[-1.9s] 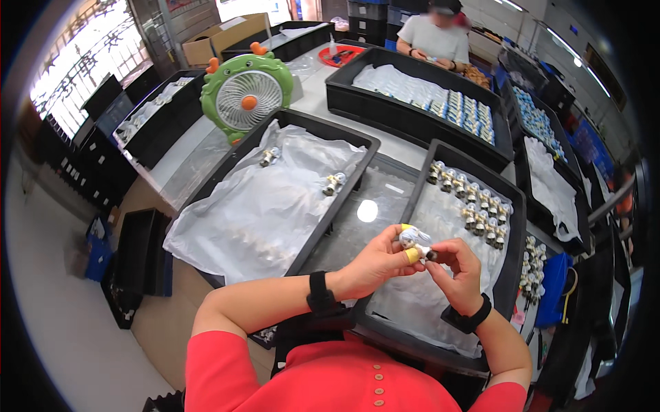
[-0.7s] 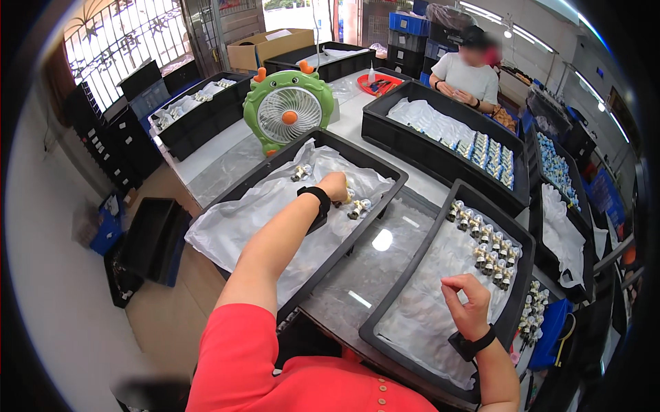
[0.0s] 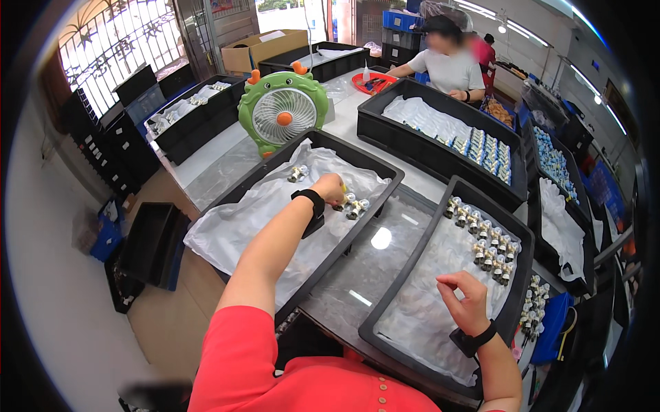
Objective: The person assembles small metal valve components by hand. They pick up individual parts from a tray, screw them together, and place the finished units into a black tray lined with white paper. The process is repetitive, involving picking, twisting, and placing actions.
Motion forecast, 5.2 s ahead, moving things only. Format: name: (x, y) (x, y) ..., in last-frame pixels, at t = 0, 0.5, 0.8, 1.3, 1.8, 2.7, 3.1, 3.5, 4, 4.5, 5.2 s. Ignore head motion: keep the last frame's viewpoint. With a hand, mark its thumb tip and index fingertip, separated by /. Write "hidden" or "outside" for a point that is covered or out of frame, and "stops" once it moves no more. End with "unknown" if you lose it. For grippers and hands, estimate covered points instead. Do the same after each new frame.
small white and gold figurine: (480, 252) (480, 252) (480, 252) (480, 252) (480, 252) (459, 263) (426, 291) (425, 288) stops
left hand: (341, 202)/(340, 194) (339, 202)/(342, 190) (366, 200)/(372, 189) (363, 198)/(366, 181) (417, 345)/(433, 331) (421, 283)/(424, 271) (421, 287)/(429, 273) (419, 284)/(428, 273) (418, 281)/(432, 275) (416, 273)/(429, 268) (415, 271)/(425, 272)
right hand: (442, 286)/(442, 279) (442, 283)/(441, 277) (442, 284)/(441, 278) (438, 287)/(438, 280) (440, 292)/(440, 284) (456, 269)/(460, 246) (423, 302)/(430, 272) (415, 314)/(431, 265) stops

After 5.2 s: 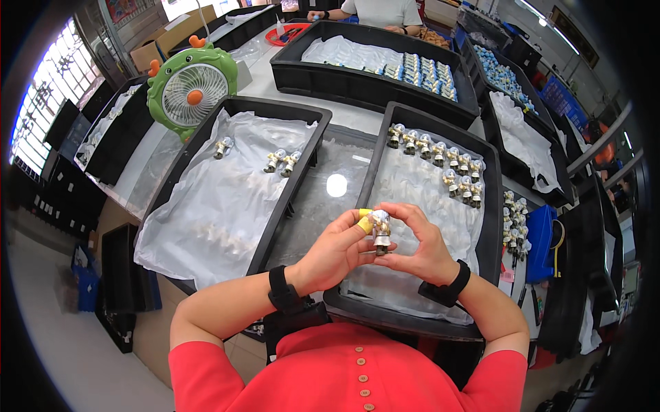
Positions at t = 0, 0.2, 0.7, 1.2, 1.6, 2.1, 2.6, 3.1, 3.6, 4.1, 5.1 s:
left hand: (367, 216)/(379, 214) (367, 216)/(384, 209) (373, 222)/(389, 214) (379, 240)/(389, 214) (381, 251)/(393, 221) (383, 240)/(383, 204) (372, 219)/(380, 209) (369, 220)/(390, 224) (370, 220)/(393, 218) (377, 223)/(396, 211) (372, 216)/(394, 208)
right hand: (383, 260)/(385, 206) (382, 260)/(392, 195) (382, 258)/(404, 186) (384, 255)/(393, 205) (389, 246)/(406, 190) (390, 242)/(399, 222) (398, 231)/(388, 211) (384, 251)/(384, 218) (382, 261)/(387, 218) (375, 268)/(395, 198) (382, 264)/(409, 184)

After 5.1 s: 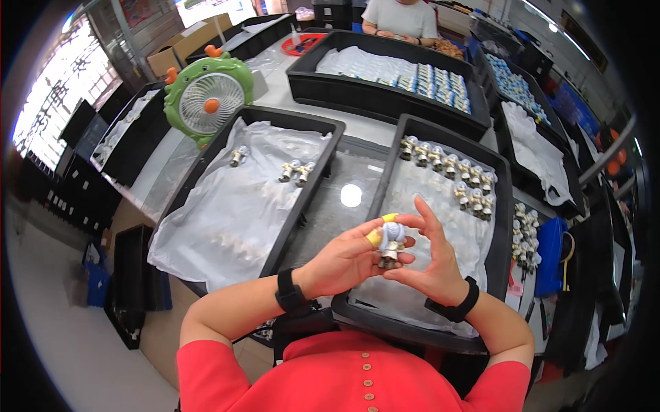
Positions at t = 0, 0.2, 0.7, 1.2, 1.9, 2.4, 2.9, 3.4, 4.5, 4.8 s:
small white and gold figurine: (391, 244) (381, 228) (275, 151) (276, 168) stops
small white and gold figurine: (462, 195) (462, 195) (462, 195) (462, 195) (447, 195) (394, 256) (384, 250) (384, 249) stops
left hand: (382, 227)/(405, 220) (377, 212)/(390, 201) (279, 156)/(272, 145) (275, 169)/(273, 166) (348, 246)/(358, 218) (396, 246)/(400, 235) (381, 236)/(397, 230) (381, 236)/(398, 232) (386, 235)/(399, 230) (388, 235)/(400, 230)
right hand: (391, 275)/(420, 198) (396, 270)/(427, 194) (409, 251)/(436, 187) (408, 245)/(411, 210) (443, 201)/(443, 180) (391, 264)/(393, 233) (391, 281)/(391, 224) (391, 278)/(393, 224) (394, 272)/(396, 221) (395, 273)/(398, 220)

